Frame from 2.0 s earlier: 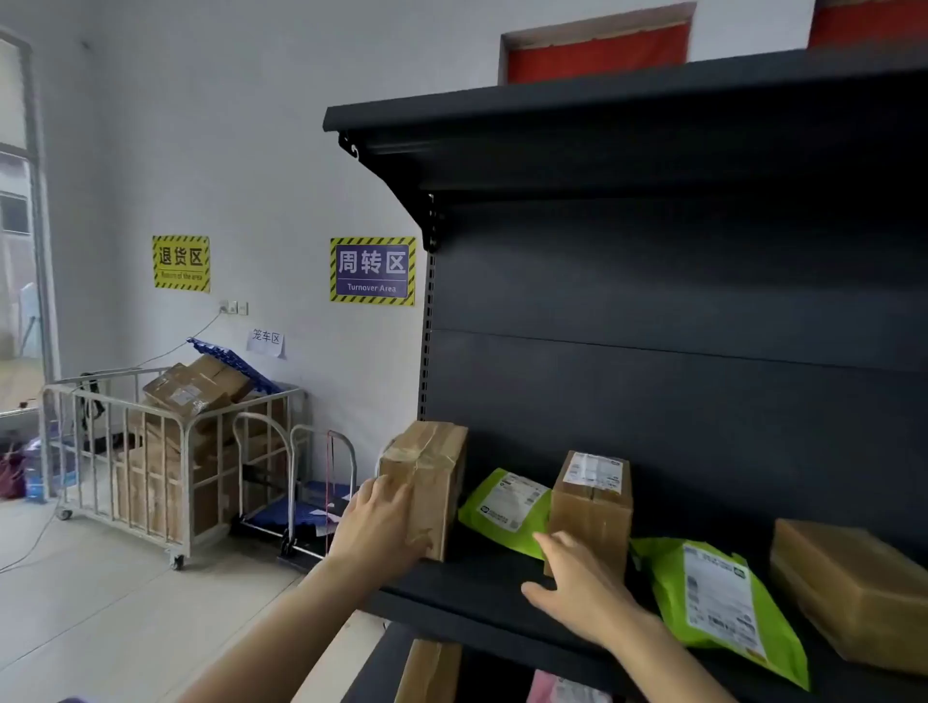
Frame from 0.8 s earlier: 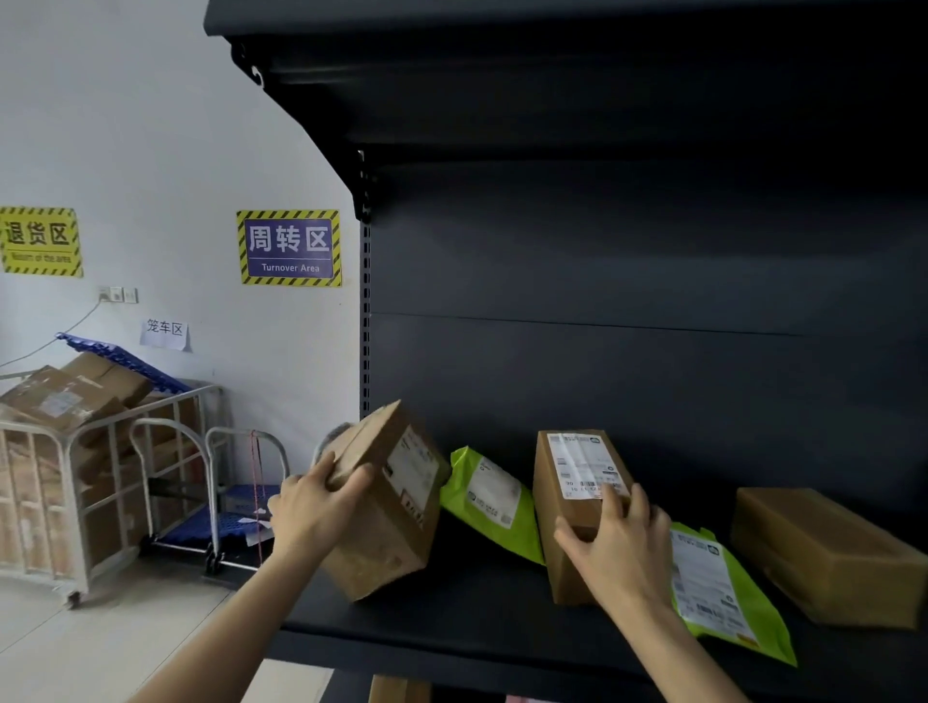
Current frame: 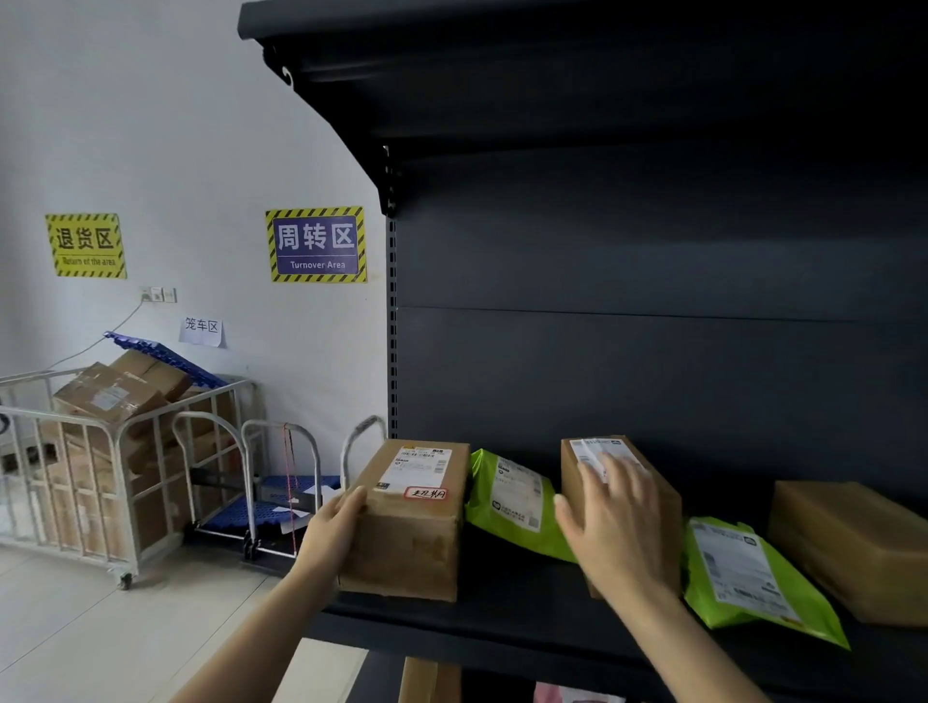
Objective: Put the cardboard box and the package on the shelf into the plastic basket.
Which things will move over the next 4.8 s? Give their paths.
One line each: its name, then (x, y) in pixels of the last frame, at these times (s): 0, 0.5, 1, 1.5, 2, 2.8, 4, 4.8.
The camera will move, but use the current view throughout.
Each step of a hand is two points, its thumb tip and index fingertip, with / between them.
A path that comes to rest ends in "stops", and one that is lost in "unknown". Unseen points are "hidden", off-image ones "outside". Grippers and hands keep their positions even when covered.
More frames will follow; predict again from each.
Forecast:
wide cardboard box with red-bordered sticker: (407, 517) (402, 514) (398, 509) (374, 496) (406, 448) (506, 524) (920, 559) (870, 570)
flat green mailer bag: (516, 503) (514, 496) (522, 535) (531, 546) stops
puffy green mailer bag: (751, 578) (751, 578) (751, 578) (751, 578) (751, 578) (787, 579) hidden (758, 550)
medium cardboard box with red-bordered sticker: (853, 549) (853, 549) (853, 549) (853, 549) (853, 549) (853, 549) outside outside
left hand: (364, 487)/(359, 491) (375, 488)/(358, 464) (367, 483)/(357, 465) (331, 496)/(336, 495) (365, 482)/(377, 446) (467, 560)/(475, 520) (880, 573)/(829, 532) (824, 565)/(795, 544)
right hand: (554, 500)/(581, 465) (508, 521)/(494, 478) (495, 566)/(488, 534) (412, 503)/(402, 497) (455, 489)/(466, 453) (761, 614)/(747, 573) outside outside

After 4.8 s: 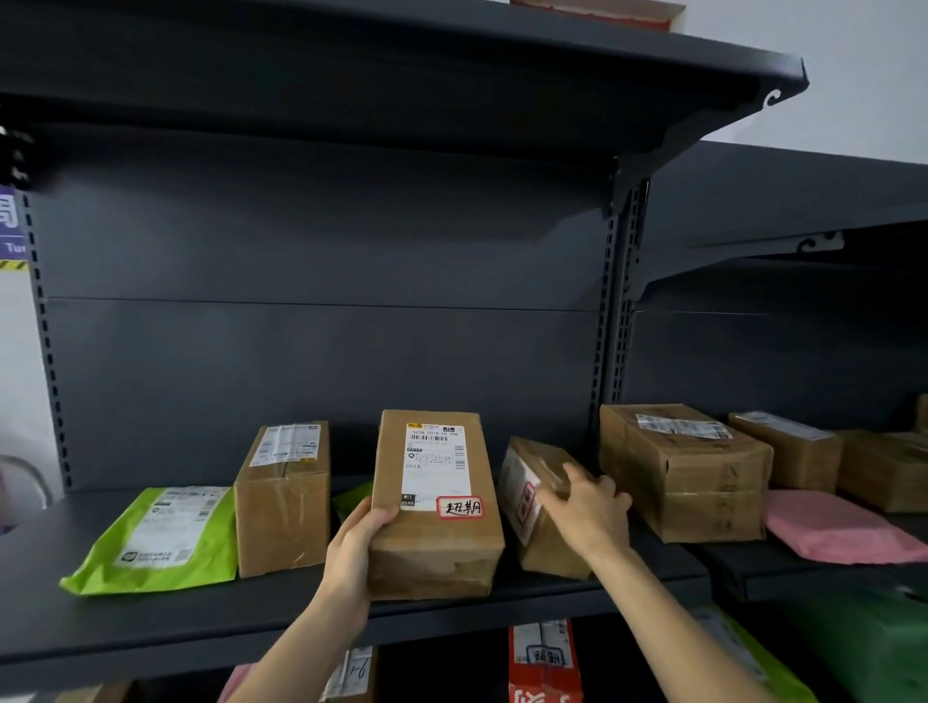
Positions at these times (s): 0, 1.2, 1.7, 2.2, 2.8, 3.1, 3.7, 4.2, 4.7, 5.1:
wide cardboard box with red-bordered sticker: (434, 500) (436, 464) (421, 471) (359, 479) outside hidden hidden hidden hidden hidden
medium cardboard box with red-bordered sticker: (545, 507) (553, 476) (546, 474) (499, 463) (187, 526) outside hidden hidden hidden hidden
left hand: (392, 504)/(393, 491) (403, 513)/(395, 463) (374, 517)/(352, 454) (299, 541)/(273, 471) outside unknown
right hand: (539, 481)/(566, 462) (575, 522)/(592, 477) (568, 511)/(586, 467) (525, 499)/(539, 449) (237, 565)/(247, 492) outside unknown

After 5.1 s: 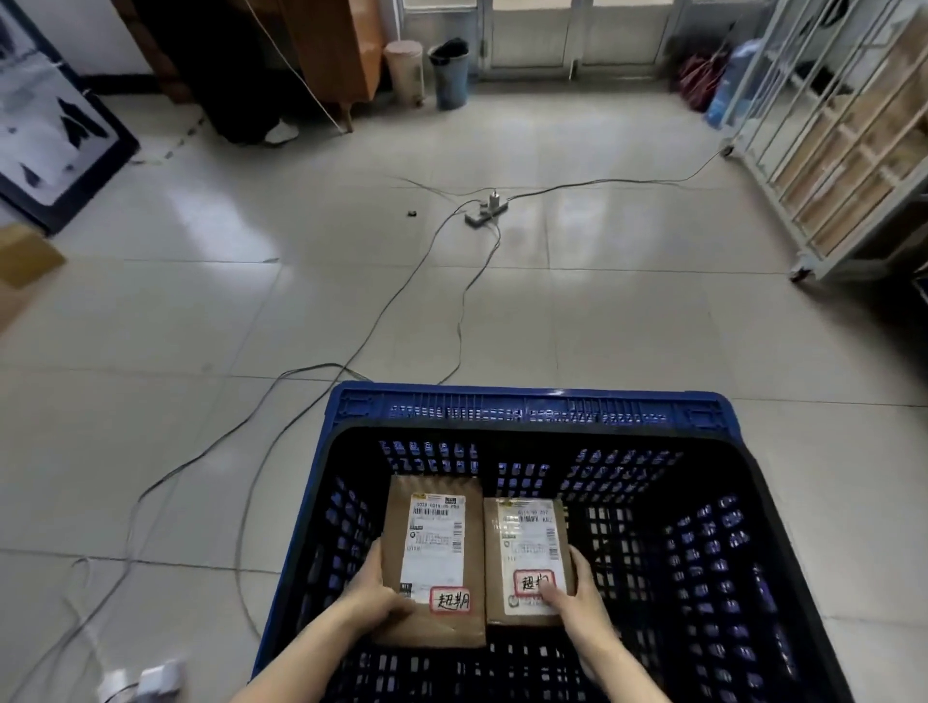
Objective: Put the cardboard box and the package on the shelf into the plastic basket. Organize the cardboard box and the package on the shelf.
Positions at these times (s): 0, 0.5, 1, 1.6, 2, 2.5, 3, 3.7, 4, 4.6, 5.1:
wide cardboard box with red-bordered sticker: (432, 560) (424, 566) (421, 573) (384, 680) (384, 680) (384, 680) hidden hidden hidden hidden hidden
medium cardboard box with red-bordered sticker: (528, 560) (515, 552) (515, 558) (517, 588) (517, 588) (517, 588) hidden hidden hidden hidden hidden
left hand: (411, 614)/(399, 542) (406, 593)/(372, 527) (421, 541)/(409, 491) outside/(479, 640) outside unknown
right hand: (538, 590)/(559, 548) (524, 574)/(552, 535) (549, 568)/(582, 531) outside unknown

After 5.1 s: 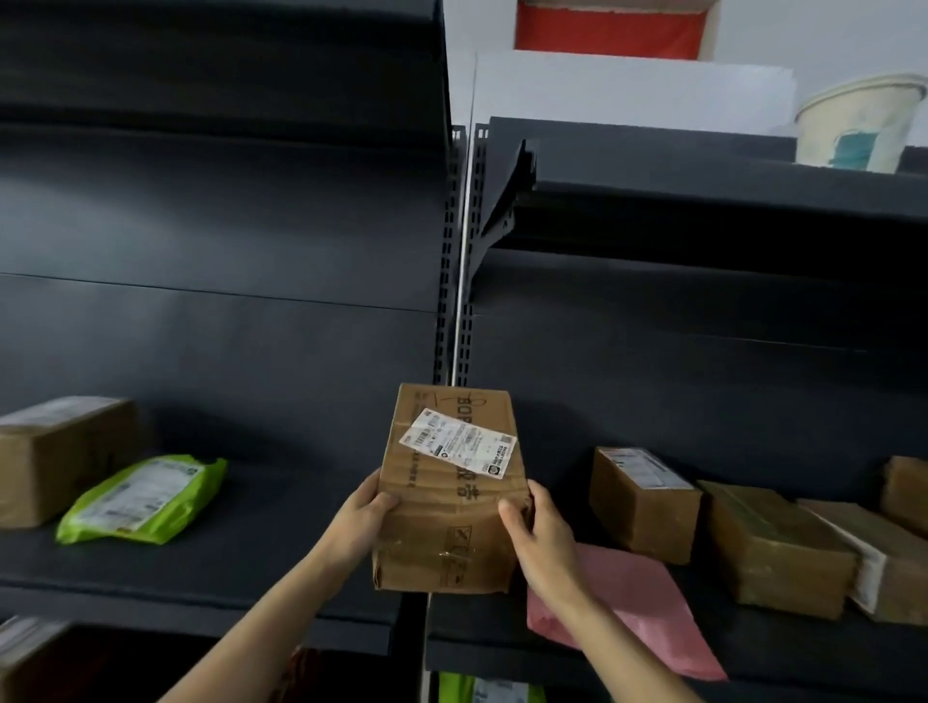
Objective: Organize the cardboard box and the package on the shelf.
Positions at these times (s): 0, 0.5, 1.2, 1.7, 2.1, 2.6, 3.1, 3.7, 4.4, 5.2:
large printed cardboard box: (451, 487) (390, 511) (371, 497) stops
pink mailer bag: (631, 606) (631, 606) (612, 600) (596, 562) (597, 544) (593, 586) (568, 583) (542, 540) (528, 542) (528, 542)
small cardboard box with white label: (644, 502) (644, 502) (644, 502) (644, 502) (644, 502) (644, 502) (644, 502) (646, 515) (665, 531) (647, 530)
narrow cardboard box with red-bordered sticker: (874, 557) (874, 557) (874, 557) (874, 557) (874, 557) (874, 557) (874, 557) (874, 557) (926, 558) (875, 559)
left hand: (394, 486)/(409, 468) (335, 467)/(329, 463) (642, 653)/(621, 561) (611, 572)/(627, 540) (554, 499)/(578, 515) (549, 539)/(501, 470) (545, 542)/(516, 509) (505, 516)/(481, 492) (663, 498)/(641, 463) (845, 552)/(761, 514)
right hand: (498, 498)/(509, 473) (442, 508)/(458, 470) (681, 606)/(678, 583) (713, 604)/(704, 585) (650, 579)/(640, 562) (649, 574)/(633, 568) (608, 524)/(596, 518) (635, 513)/(657, 484) (843, 542)/(850, 515) (881, 556)/(908, 531)

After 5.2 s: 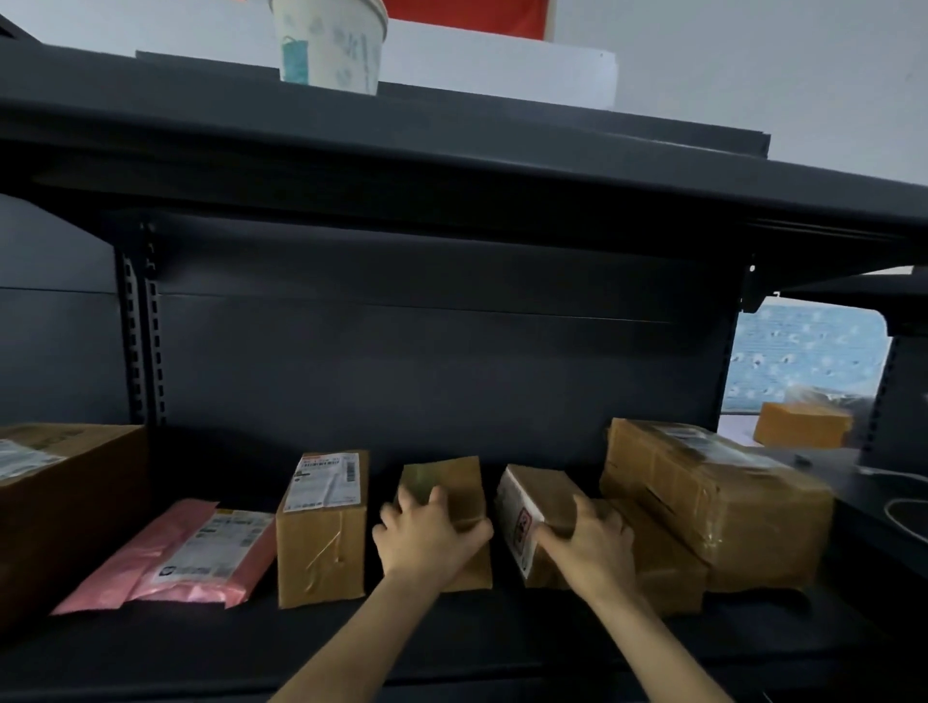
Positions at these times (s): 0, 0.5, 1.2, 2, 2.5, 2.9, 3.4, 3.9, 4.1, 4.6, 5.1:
small cardboard box with yellowish tape: (445, 519) (432, 528) (430, 525) (445, 530) (424, 525) (407, 528) (434, 523) (528, 539) stops
narrow cardboard box with red-bordered sticker: (544, 522) (533, 522) (529, 531) (547, 520) (528, 521) (517, 517) (522, 523) (535, 518) (540, 532) (545, 557) (553, 564)
slim cardboard box with red-bordered sticker: (660, 558) (660, 558) (660, 558) (660, 558) (660, 558) (660, 558) (660, 558) (636, 544) (632, 540) (626, 554) (617, 542)
left hand: (489, 522)/(441, 490) (410, 491)/(407, 501) (483, 506)/(417, 477) (423, 527)/(427, 529) (402, 519)/(401, 518) (399, 514)/(396, 500) (409, 517)/(385, 485) (588, 521)/(515, 471) (576, 544)/(530, 498) (595, 565)/(528, 509) (540, 517)/(498, 502)
right hand: (531, 520)/(575, 491) (548, 510)/(570, 518) (549, 511)/(568, 525) (569, 521)/(576, 530) (546, 519)/(555, 529) (531, 525)/(543, 525) (543, 512)/(540, 522) (625, 559)/(638, 516) (631, 566)/(641, 524) (654, 525)/(663, 503) (639, 555)/(638, 534)

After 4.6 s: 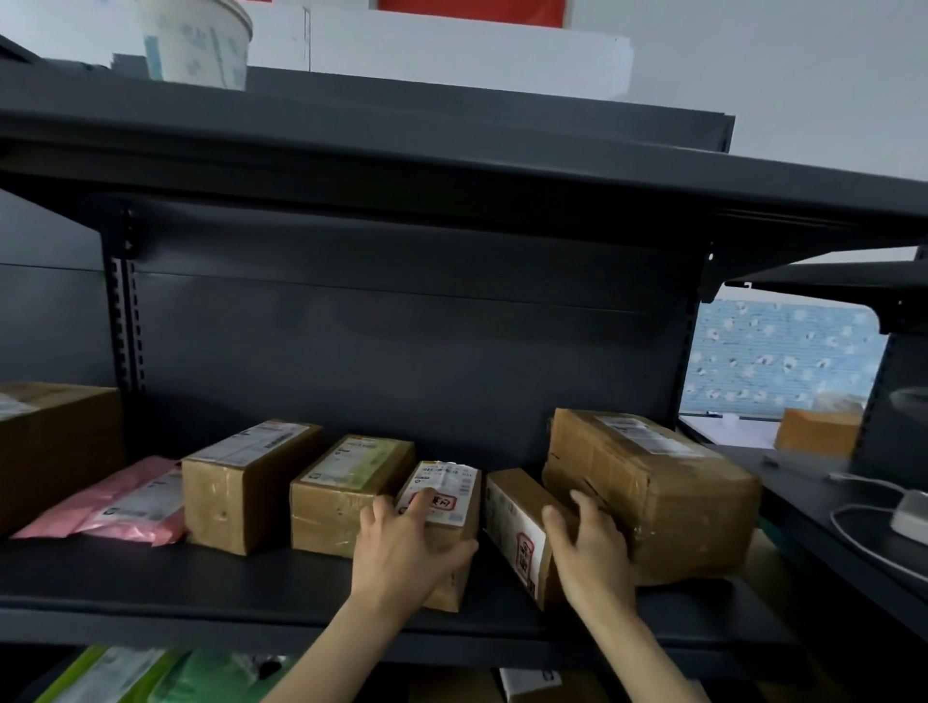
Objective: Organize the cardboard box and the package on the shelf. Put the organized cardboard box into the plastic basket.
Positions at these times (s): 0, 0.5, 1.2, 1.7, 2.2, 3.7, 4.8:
narrow cardboard box with red-bordered sticker: (439, 528) (443, 534) (465, 506) (447, 535) (298, 589) hidden hidden
slim cardboard box with red-bordered sticker: (528, 533) (520, 521) (553, 512) (537, 540) (417, 572) outside hidden
left hand: (476, 537)/(431, 482) (424, 487)/(402, 474) (460, 551)/(435, 473) (438, 585)/(409, 497) (281, 651)/(248, 548) unknown
right hand: (548, 505)/(572, 487) (530, 532)/(541, 515) (562, 535)/(588, 479) (548, 549)/(577, 503) (432, 579)/(459, 518) outside unknown

